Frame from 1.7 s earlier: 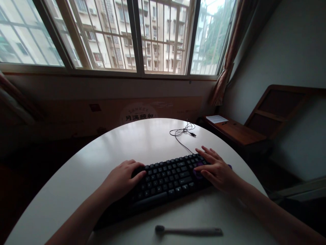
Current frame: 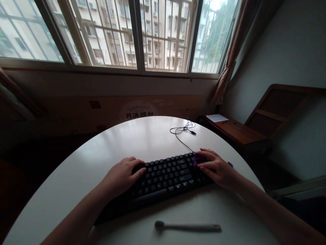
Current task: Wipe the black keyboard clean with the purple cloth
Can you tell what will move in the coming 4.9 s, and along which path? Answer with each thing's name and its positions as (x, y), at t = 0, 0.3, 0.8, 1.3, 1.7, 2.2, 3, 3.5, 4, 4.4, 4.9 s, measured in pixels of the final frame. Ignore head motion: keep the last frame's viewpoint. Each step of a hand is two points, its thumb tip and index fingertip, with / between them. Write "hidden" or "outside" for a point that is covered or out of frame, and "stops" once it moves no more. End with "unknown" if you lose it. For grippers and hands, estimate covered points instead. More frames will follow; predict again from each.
purple cloth: (200, 163) (199, 161) (201, 158) (202, 161) (203, 159) (203, 158) (215, 162) (224, 164) (226, 165) (227, 165) (289, 191)
right hand: (202, 168)/(195, 169) (201, 166)/(194, 165) (204, 164)/(197, 163) (205, 163)/(200, 166) (204, 162)/(201, 163) (201, 163)/(199, 163) (197, 165)/(199, 165) (189, 167)/(192, 168) (198, 164)/(199, 165) (228, 151)/(227, 150) (293, 158)/(296, 167)

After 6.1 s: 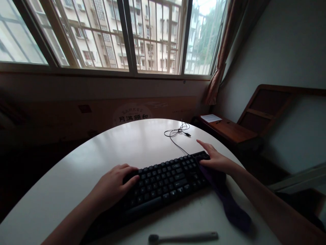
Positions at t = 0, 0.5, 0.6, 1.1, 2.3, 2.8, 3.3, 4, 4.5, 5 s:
purple cloth: (225, 195) (224, 194) (223, 193) (224, 192) (221, 193) (222, 195) (225, 198) (221, 185) stops
right hand: (201, 161)/(197, 141) (202, 162)/(197, 142) (203, 161)/(198, 142) (204, 161)/(198, 143) (199, 164)/(190, 149) (210, 178)/(193, 153) (215, 174)/(213, 169) (207, 159)/(208, 154) (210, 165)/(206, 165) (211, 167)/(204, 164)

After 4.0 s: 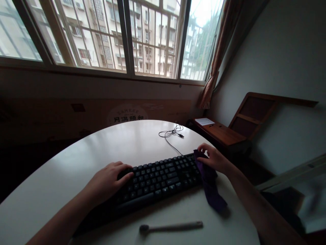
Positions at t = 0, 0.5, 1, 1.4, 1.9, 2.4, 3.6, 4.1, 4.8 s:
right hand: (198, 159)/(199, 154) (200, 164)/(196, 164) (201, 166)/(195, 163) (200, 165)/(194, 162) (200, 165)/(193, 162) (201, 164)/(196, 162) (204, 162)/(200, 160) (204, 159)/(203, 161) (206, 168)/(211, 165)

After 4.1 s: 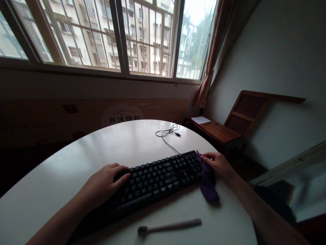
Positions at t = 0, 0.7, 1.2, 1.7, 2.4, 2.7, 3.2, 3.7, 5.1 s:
purple cloth: (208, 180) (209, 181) (209, 180) (207, 177) (207, 174) (219, 170) (214, 180) (202, 182) (125, 214)
left hand: (130, 175)/(130, 172) (131, 175)/(129, 172) (131, 175)/(129, 172) (130, 175)/(129, 173) (131, 175)/(129, 173) (130, 174)/(129, 173) (117, 167)/(117, 169) (102, 172)/(95, 185) (106, 175)/(95, 188)
right hand: (201, 157)/(200, 159) (203, 166)/(208, 163) (201, 164)/(206, 161) (197, 154)/(202, 156) (204, 152)/(207, 154) (223, 147)/(223, 149) (201, 162)/(202, 163) (180, 168)/(182, 168) (93, 217)/(97, 216)

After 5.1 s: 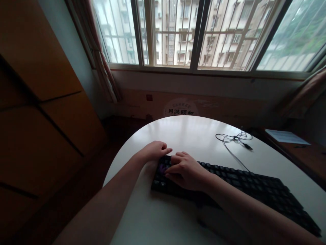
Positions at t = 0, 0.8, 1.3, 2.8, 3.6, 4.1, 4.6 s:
right hand: (167, 176)/(168, 177) (164, 176)/(160, 176) (162, 175)/(160, 176) (173, 175)/(174, 182) (173, 172)/(173, 176) (176, 168)/(174, 172) (183, 175)/(174, 177)

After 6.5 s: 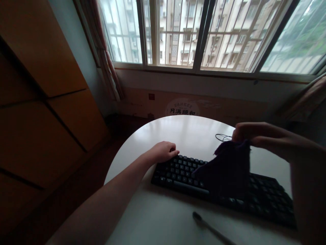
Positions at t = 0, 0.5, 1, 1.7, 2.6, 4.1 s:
purple cloth: (228, 170) (229, 189) (210, 189) (218, 191) (221, 191) (232, 182)
left hand: (178, 153)/(173, 155) (179, 158)/(178, 156) (173, 167)/(178, 156) (180, 154)/(177, 156) stops
right hand: (248, 134)/(243, 140) (196, 174)/(190, 176) (180, 172)/(177, 169) (183, 173)/(176, 173) (190, 173)/(187, 175) (187, 175)/(188, 180)

